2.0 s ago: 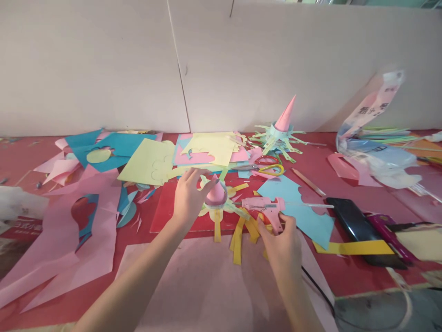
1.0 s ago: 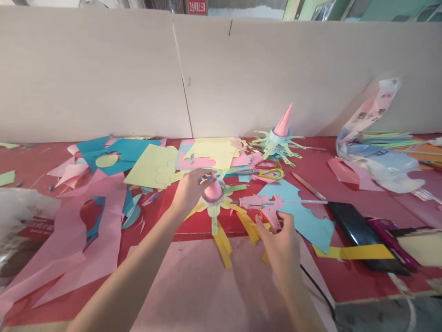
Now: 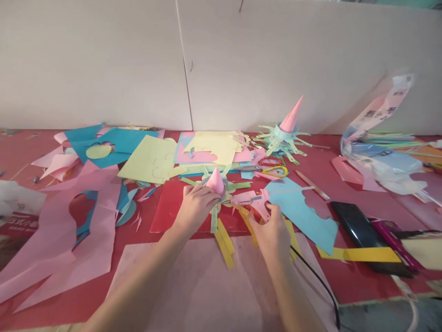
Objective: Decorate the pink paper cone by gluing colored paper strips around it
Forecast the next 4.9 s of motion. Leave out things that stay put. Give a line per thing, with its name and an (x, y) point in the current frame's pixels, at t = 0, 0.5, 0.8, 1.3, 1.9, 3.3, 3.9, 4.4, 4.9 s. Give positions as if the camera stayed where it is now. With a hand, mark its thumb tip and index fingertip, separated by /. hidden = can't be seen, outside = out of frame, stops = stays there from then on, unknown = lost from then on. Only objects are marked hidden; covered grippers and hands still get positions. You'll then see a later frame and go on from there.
pink hot glue gun: (253, 201) (251, 200) (249, 199) (248, 199) (250, 199) (253, 198) (255, 198) (276, 196) (283, 196)
left hand: (218, 198)/(220, 201) (214, 196)/(217, 198) (215, 196)/(217, 198) (214, 196)/(217, 198) (215, 196)/(217, 199) (214, 196)/(219, 199) (216, 196)/(220, 200) (212, 169)/(211, 164) (219, 162)/(221, 161)
right hand: (249, 210)/(263, 207) (248, 209)/(260, 206) (245, 208)/(256, 206) (246, 208)/(255, 206) (249, 209)/(258, 206) (252, 207)/(263, 205) (253, 208)/(264, 205) (267, 206)/(282, 207) (273, 206)/(287, 209)

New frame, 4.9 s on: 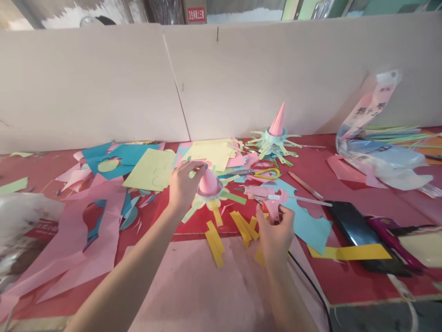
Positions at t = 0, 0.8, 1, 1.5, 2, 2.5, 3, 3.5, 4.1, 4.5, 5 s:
pink hot glue gun: (268, 196) (255, 197) (255, 197) (258, 196) (260, 195) (243, 202) (237, 202) (237, 202) (238, 202) (238, 202) (241, 203)
left hand: (204, 168)/(207, 167) (201, 186)/(204, 185) (202, 191)/(204, 187) (199, 178)/(199, 173) (204, 184)/(205, 179) (207, 199)/(206, 202) (205, 201)/(208, 204) stops
right hand: (258, 206)/(274, 209) (249, 208)/(263, 206) (248, 206)/(263, 206) (249, 206)/(264, 206) (251, 206)/(266, 206) (241, 211)/(252, 206) (237, 212)/(245, 208) (237, 211)/(246, 208) (239, 212)/(245, 208) stops

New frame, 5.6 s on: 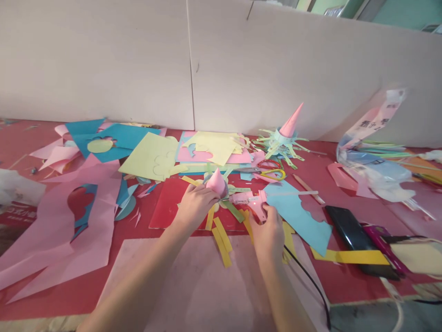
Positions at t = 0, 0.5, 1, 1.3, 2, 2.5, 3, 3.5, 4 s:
pink hot glue gun: (252, 201) (253, 201) (260, 200) (267, 198) (273, 197) (270, 197) (267, 198) stops
left hand: (216, 198)/(217, 201) (219, 197)/(220, 203) (220, 193)/(219, 196) (217, 173)/(213, 163) (221, 168)/(224, 166) (211, 171)/(213, 165) (203, 193)/(206, 192) (203, 192)/(208, 191) (205, 197)/(206, 200)
right hand: (252, 211)/(259, 208) (251, 211)/(260, 207) (257, 208)/(269, 207) (262, 207)/(275, 206) (268, 207)/(281, 206) (264, 208)/(278, 206) (261, 207)/(274, 206) stops

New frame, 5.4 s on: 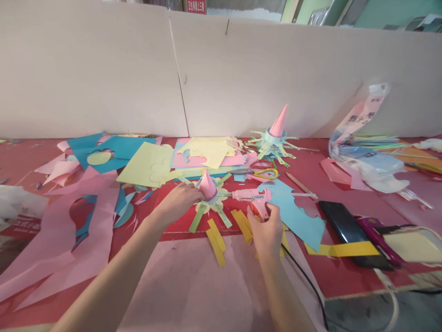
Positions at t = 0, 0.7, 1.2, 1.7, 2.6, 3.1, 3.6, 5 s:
pink hot glue gun: (255, 197) (255, 198) (248, 199) (236, 200) (234, 200) (233, 201) (236, 201) (244, 199)
right hand: (250, 208)/(263, 204) (250, 208)/(263, 205) (246, 209)/(257, 204) (238, 211)/(246, 207) (236, 211)/(244, 208) (237, 211)/(243, 208) (240, 211)/(246, 209) (243, 209)/(255, 205)

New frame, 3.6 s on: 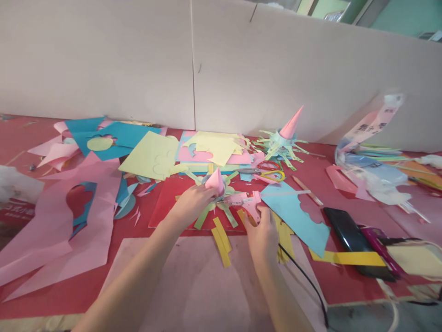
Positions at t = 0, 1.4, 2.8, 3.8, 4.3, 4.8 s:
pink paper cone with green and yellow strips: (216, 184) (216, 184) (214, 186) (217, 180) (220, 163) (215, 164)
pink hot glue gun: (247, 201) (254, 200) hidden (271, 173) stops
left hand: (212, 195)/(215, 201) (211, 200)/(215, 203) (198, 178)/(203, 184) (188, 173)/(193, 172) (184, 171)/(206, 174) unknown
right hand: (248, 212)/(254, 210) (251, 210)/(263, 206) unknown

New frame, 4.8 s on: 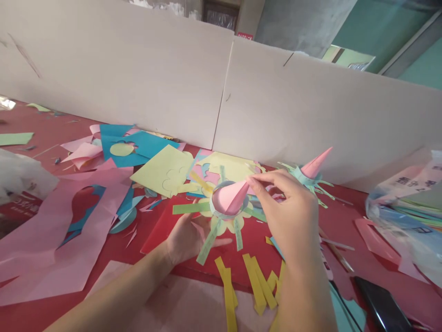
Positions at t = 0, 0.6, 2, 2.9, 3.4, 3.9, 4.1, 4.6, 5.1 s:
pink paper cone with green and yellow strips: (230, 198) (236, 200) (270, 185) (263, 183) (260, 184) (248, 194) (247, 195) (248, 193) (249, 190)
right hand: (254, 180)/(251, 185) (261, 179)/(258, 184) (319, 170)/(315, 170) (318, 166)/(314, 169) (312, 167)/(306, 169) (284, 172)/(281, 177) (282, 172)/(279, 177) (281, 172)/(279, 178) (289, 169)/(285, 173)

